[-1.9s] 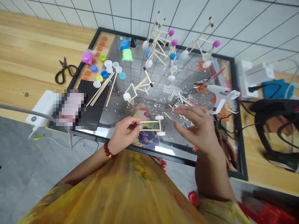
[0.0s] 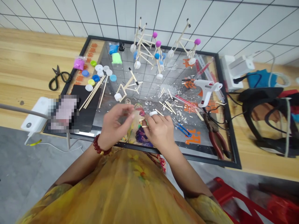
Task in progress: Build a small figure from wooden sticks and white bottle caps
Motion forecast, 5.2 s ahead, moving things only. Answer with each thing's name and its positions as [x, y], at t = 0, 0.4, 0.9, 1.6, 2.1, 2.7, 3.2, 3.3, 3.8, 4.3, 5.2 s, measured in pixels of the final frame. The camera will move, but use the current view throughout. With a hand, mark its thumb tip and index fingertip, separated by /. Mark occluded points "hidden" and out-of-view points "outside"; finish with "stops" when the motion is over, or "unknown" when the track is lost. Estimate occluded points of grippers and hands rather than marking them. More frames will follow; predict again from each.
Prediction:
left hand: [135, 116]/[134, 110] [146, 127]/[143, 117] [139, 119]/[137, 118] [134, 127]/[134, 125] [135, 126]/[135, 126] [136, 124]/[137, 123] [134, 124]/[137, 122] [134, 125]/[137, 123] [136, 123]/[139, 122] [130, 122]/[131, 120] [119, 130]/[119, 124]
right hand: [145, 121]/[145, 118] [145, 120]/[146, 119] [174, 119]/[177, 112] [152, 129]/[156, 124] [152, 126]/[156, 121] [156, 125]/[157, 119] [156, 125]/[158, 117] [156, 125]/[158, 116] [143, 124]/[141, 120] [166, 120]/[166, 118] [175, 113]/[173, 116]

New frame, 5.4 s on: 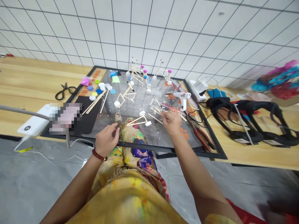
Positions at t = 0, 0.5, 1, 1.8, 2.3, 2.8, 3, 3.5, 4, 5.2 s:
red and clear plastic wrapper: [170, 108] [170, 107] [184, 94] hidden hidden hidden hidden hidden hidden hidden
bunch of short wooden stick offcuts: [156, 111] [156, 111] [156, 111] [165, 106] hidden hidden hidden hidden hidden hidden
right hand: [162, 113]/[161, 115] [170, 110]/[170, 108] [191, 94]/[191, 93] [166, 111]/[165, 112] [160, 103]/[160, 103] [163, 102]/[163, 102] [157, 106]/[156, 107] [152, 101]/[148, 99] [155, 102]/[150, 99] [151, 105]/[149, 105]

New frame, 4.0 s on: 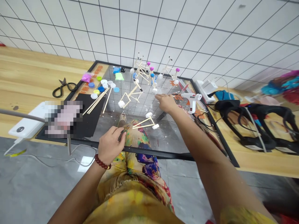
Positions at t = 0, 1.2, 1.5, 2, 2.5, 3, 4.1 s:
short wooden stick: hidden [160, 105] hidden hidden hidden hidden [166, 108]
right hand: [162, 103]/[156, 99] [157, 106]/[156, 106] [153, 102]/[151, 103] [156, 106]/[154, 106] [154, 108]/[155, 108] [165, 117]/[166, 118] [163, 109]/[160, 108]

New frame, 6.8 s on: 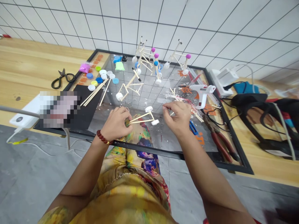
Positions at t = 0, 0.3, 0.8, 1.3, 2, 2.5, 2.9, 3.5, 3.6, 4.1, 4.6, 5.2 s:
V-shaped stick frame with two white cap wheels: [146, 118] [145, 118] [145, 118] [145, 118] [149, 117] [146, 118] [137, 121] [140, 116] [141, 116] [146, 116] [149, 117] [152, 112]
left hand: [130, 124]/[130, 122] [129, 124]/[130, 122] [129, 123]/[129, 123] [129, 120]/[130, 121] [140, 116]/[139, 118] [135, 123]/[134, 121] [126, 110]/[126, 108] [131, 86]/[130, 79] [133, 87]/[130, 76] [129, 90]/[127, 79] [135, 120]/[134, 121] [139, 113]/[140, 116]
right hand: [164, 107]/[162, 108] [163, 108]/[161, 109] [163, 108]/[161, 109] [149, 118]/[152, 116] [160, 108]/[161, 113] [156, 113]/[156, 113] [142, 124]/[139, 120] [142, 125]/[137, 122] [143, 125]/[138, 122] [159, 112]/[154, 105] [157, 127]/[160, 119] [157, 119]/[158, 115]

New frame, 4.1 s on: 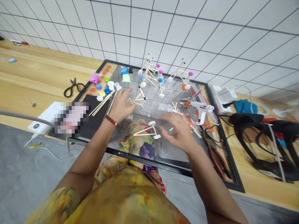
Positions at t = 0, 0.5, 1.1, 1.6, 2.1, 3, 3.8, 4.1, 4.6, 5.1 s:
V-shaped stick frame with two white cap wheels: [149, 131] [151, 131] [154, 126] [157, 113] [152, 116] [151, 116] [151, 117] [150, 117] [150, 114] [153, 111]
stick frame with black-tipped handlebar and one cap wheel: [137, 99] [136, 101] [136, 101] [136, 101] [139, 100] [139, 104] [138, 104] [138, 104] [134, 104] [138, 105]
left hand: [135, 105]/[134, 95] [138, 132]/[137, 133] [143, 127]/[143, 129] [144, 114]/[146, 112] [141, 108]/[138, 89] [137, 104]/[138, 105] [137, 105]/[137, 107] [136, 104]/[137, 107] [134, 104]/[135, 104] [137, 106]/[138, 107]
right hand: [161, 129]/[157, 122] [158, 141]/[161, 133] [159, 133]/[160, 129] [163, 120]/[165, 115] [156, 118]/[153, 117] [156, 119]/[152, 118] [154, 118]/[155, 120] [153, 118]/[152, 119] [152, 116]/[152, 118] [156, 110]/[155, 111]

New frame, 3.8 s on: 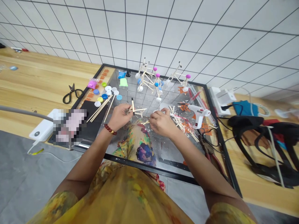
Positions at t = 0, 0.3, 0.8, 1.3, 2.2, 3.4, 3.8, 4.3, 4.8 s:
V-shaped stick frame with two white cap wheels: [148, 122] [147, 121] [147, 119] [150, 116] [152, 117] [150, 118] stops
left hand: [133, 111]/[134, 112] [132, 110]/[133, 113] [130, 110]/[131, 110] [133, 112]/[134, 113] [135, 113]/[136, 115] [135, 114]/[136, 117] [135, 114]/[136, 116] [137, 112]/[138, 112] [139, 111]/[139, 110]
right hand: [151, 123]/[152, 124] [150, 123]/[150, 123] [149, 121]/[148, 122] [153, 115]/[152, 116] [156, 110]/[155, 110] [150, 115]/[142, 114] [148, 116]/[145, 115] [151, 115]/[149, 114] [151, 111]/[150, 110]

